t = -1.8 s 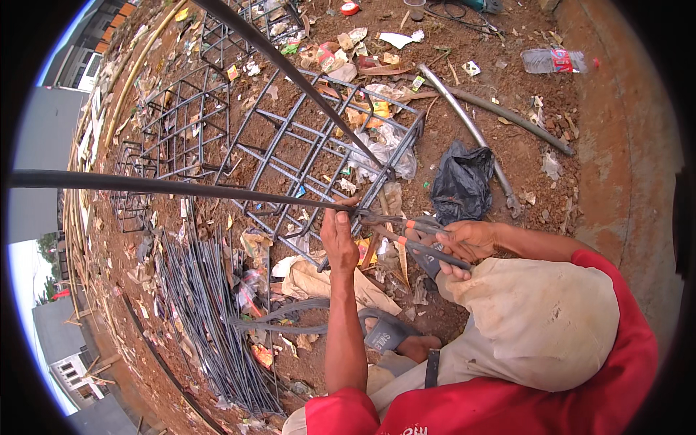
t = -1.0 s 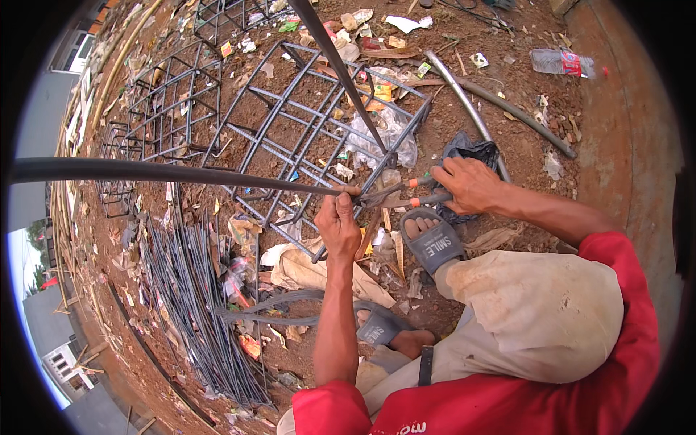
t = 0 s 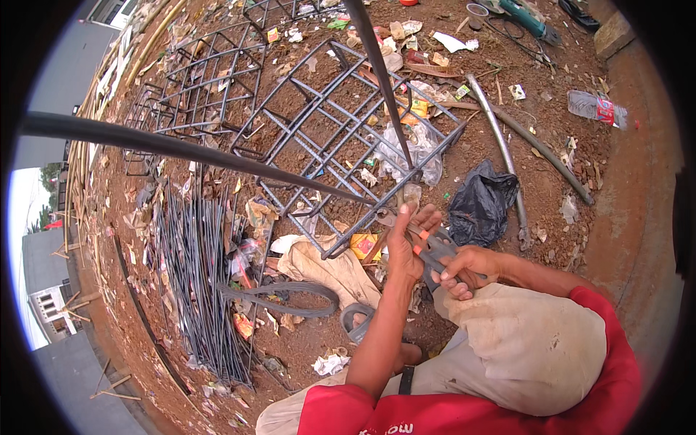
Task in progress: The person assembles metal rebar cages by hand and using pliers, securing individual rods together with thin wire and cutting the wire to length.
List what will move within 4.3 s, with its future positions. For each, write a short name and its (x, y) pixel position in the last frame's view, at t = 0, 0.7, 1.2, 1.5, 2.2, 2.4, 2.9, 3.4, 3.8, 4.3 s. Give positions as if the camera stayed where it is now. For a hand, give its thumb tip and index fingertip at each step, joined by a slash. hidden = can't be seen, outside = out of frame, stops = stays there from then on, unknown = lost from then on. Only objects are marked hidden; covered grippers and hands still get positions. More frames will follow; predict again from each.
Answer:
pliers with orange-banded black handles: (422, 243) (443, 220) (443, 232) (445, 228) (477, 219) hidden hidden hidden hidden (485, 226)
thin tie wire: hidden hidden hidden hidden hidden hidden (431, 257) (386, 226) (381, 244) (387, 260)
left hand: (400, 207)/(406, 207) (410, 191)/(414, 200) (408, 197)/(421, 216) (407, 194)/(423, 209) (459, 202)/(459, 218) (464, 183)/(455, 227) (446, 265)/(410, 269) (352, 230)/(369, 239) (385, 276)/(385, 281) (379, 287)/(374, 291)
right hand: (444, 279)/(439, 281) (460, 249)/(463, 222) (454, 258)/(457, 275) (455, 263)/(464, 271) (479, 220)/(480, 200) (471, 205)/(458, 205) (440, 233)/(444, 222) (411, 221)/(420, 215) (404, 234)/(403, 225) (411, 253)/(398, 250)

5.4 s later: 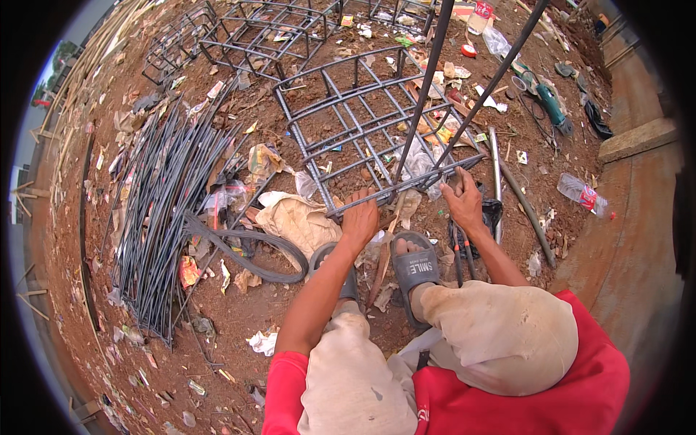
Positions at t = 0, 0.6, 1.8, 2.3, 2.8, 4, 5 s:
rebar cage with two long protruding rods: (370, 130) (382, 123) (360, 37) (357, 41) (359, 38) (362, 35) (367, 33)
thin tie wire: hidden hidden (374, 101) (353, 70) (365, 61) (372, 58) (384, 55)
left hand: (375, 212)/(371, 197) (381, 207)/(380, 189) (349, 67)/(347, 59) (349, 62)/(346, 67) (346, 66)/(351, 56) (370, 57)/(358, 63) (375, 59)/(362, 65)
right hand: (442, 187)/(455, 169) (444, 139)/(448, 141) (386, 117)/(382, 112) (358, 82)/(356, 73) (373, 70)/(381, 69) (376, 61)/(378, 63) (390, 49)/(398, 46)

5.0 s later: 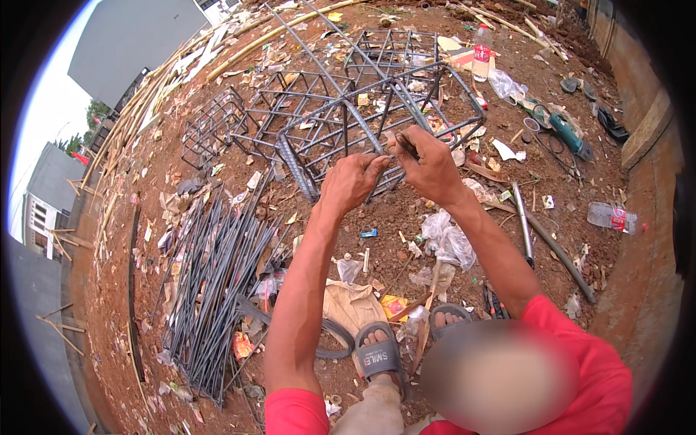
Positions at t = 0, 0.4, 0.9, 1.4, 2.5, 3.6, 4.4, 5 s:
pliers with orange-banded black handles: (493, 303) (493, 303) (493, 303) (493, 303) (450, 209) (423, 236) (424, 235) (415, 225)
rebar cage with two long protruding rods: (375, 125) (373, 127) (377, 135) (368, 146) (372, 136) (375, 148) (379, 141) (382, 139)
thin tie wire: (391, 154) (387, 157) (373, 177) (376, 160) (384, 163) (402, 183) (397, 182) (387, 182)
left hand: (385, 160)/(376, 164) (381, 161)/(377, 164) (376, 166)/(367, 172) (376, 155)/(363, 166) (387, 159)/(370, 182) (400, 174)/(392, 174) (398, 167)/(384, 183) (391, 166)/(374, 189)
right hand: (395, 151)/(401, 147) (399, 154)/(405, 151) (403, 202)/(395, 210) (505, 296)/(510, 292) (464, 231)/(453, 202) (437, 243)/(417, 225) (430, 259)/(416, 250) (409, 239)/(417, 222)

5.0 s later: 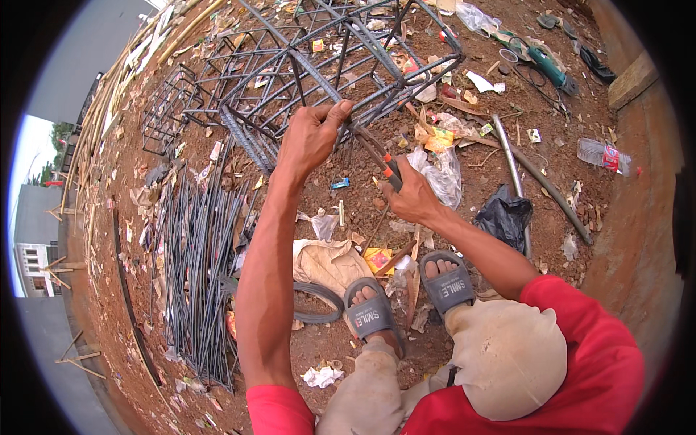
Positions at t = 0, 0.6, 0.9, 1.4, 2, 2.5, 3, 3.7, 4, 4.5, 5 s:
pliers with orange-banded black handles: (388, 167) (373, 163) (379, 164) (395, 188) (408, 168) (407, 182) (418, 198) (418, 191) (411, 193) (407, 195) (433, 212)
rebar cage with two long protruding rods: (335, 76) (342, 79) (332, 61) (338, 73) (318, 86) (331, 77) (345, 84) (344, 85) (341, 81) stops
thin tie wire: (350, 124) (344, 124) (346, 115) (358, 134) (362, 121) (364, 130) (373, 143) (373, 141) (368, 142) (368, 144) hidden
left hand: (350, 104)/(335, 134) (346, 104)/(334, 136) (339, 95)/(324, 121) (361, 116)/(350, 135) (354, 106)/(344, 119) (362, 118)/(352, 138) (369, 127)/(356, 150) (369, 123)/(360, 139) (366, 122)/(357, 142) (368, 121)/(355, 147) (369, 122)/(353, 137)
right hand: (385, 184)/(392, 164) (367, 172)/(372, 158) (370, 183)/(371, 174) (410, 216)/(388, 198) (427, 194)/(412, 181) (439, 180)/(413, 220) (436, 201)/(429, 233) (431, 211)/(422, 211) (415, 213)/(410, 229) (403, 219)/(416, 233) (436, 231)/(446, 227)

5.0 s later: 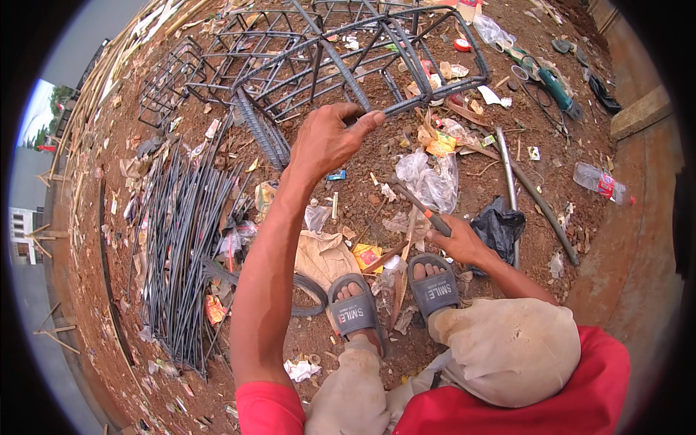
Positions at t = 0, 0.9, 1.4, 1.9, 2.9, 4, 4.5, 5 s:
pliers with orange-banded black handles: (428, 214) (459, 245) stops
rebar cage with two long protruding rods: (357, 67) (355, 59) (350, 122) (329, 116) (335, 109) (335, 121) stops
long rebar rod with bent end: hidden hidden hidden hidden hidden (220, 324) (126, 321) (50, 310)
left hand: (382, 115)/(361, 129) (370, 109)/(345, 119) (358, 193)/(340, 191) (329, 159)/(304, 173) (317, 173)/(291, 156) (223, 316)/(218, 318) (126, 328)/(123, 331) (88, 388)/(90, 386)
right hand: (430, 234)/(439, 231) (433, 95)/(440, 89) (447, 132)/(447, 127) (436, 129)/(438, 127) (439, 120)/(435, 115) (514, 179)/(513, 161) (502, 183)/(500, 164) (479, 201)/(480, 181)

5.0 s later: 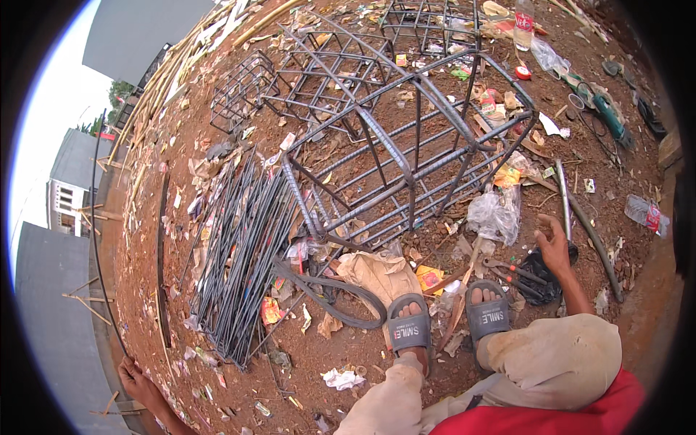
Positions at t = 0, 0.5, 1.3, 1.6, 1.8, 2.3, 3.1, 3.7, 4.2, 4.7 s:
long rebar rod with bent end: (101, 277) (162, 174) (387, 25) (409, 61) (409, 77) (417, 66) (410, 64) (426, 73) (423, 72) (418, 67)
right hand: (538, 235)/(541, 215) (529, 220)/(530, 201) (552, 200)/(553, 183) (545, 197)/(546, 180) (528, 197)/(525, 182) (471, 208)/(470, 198) (454, 194)/(444, 191) (487, 217)/(485, 210) (484, 190)/(485, 182) (462, 191)/(463, 171)

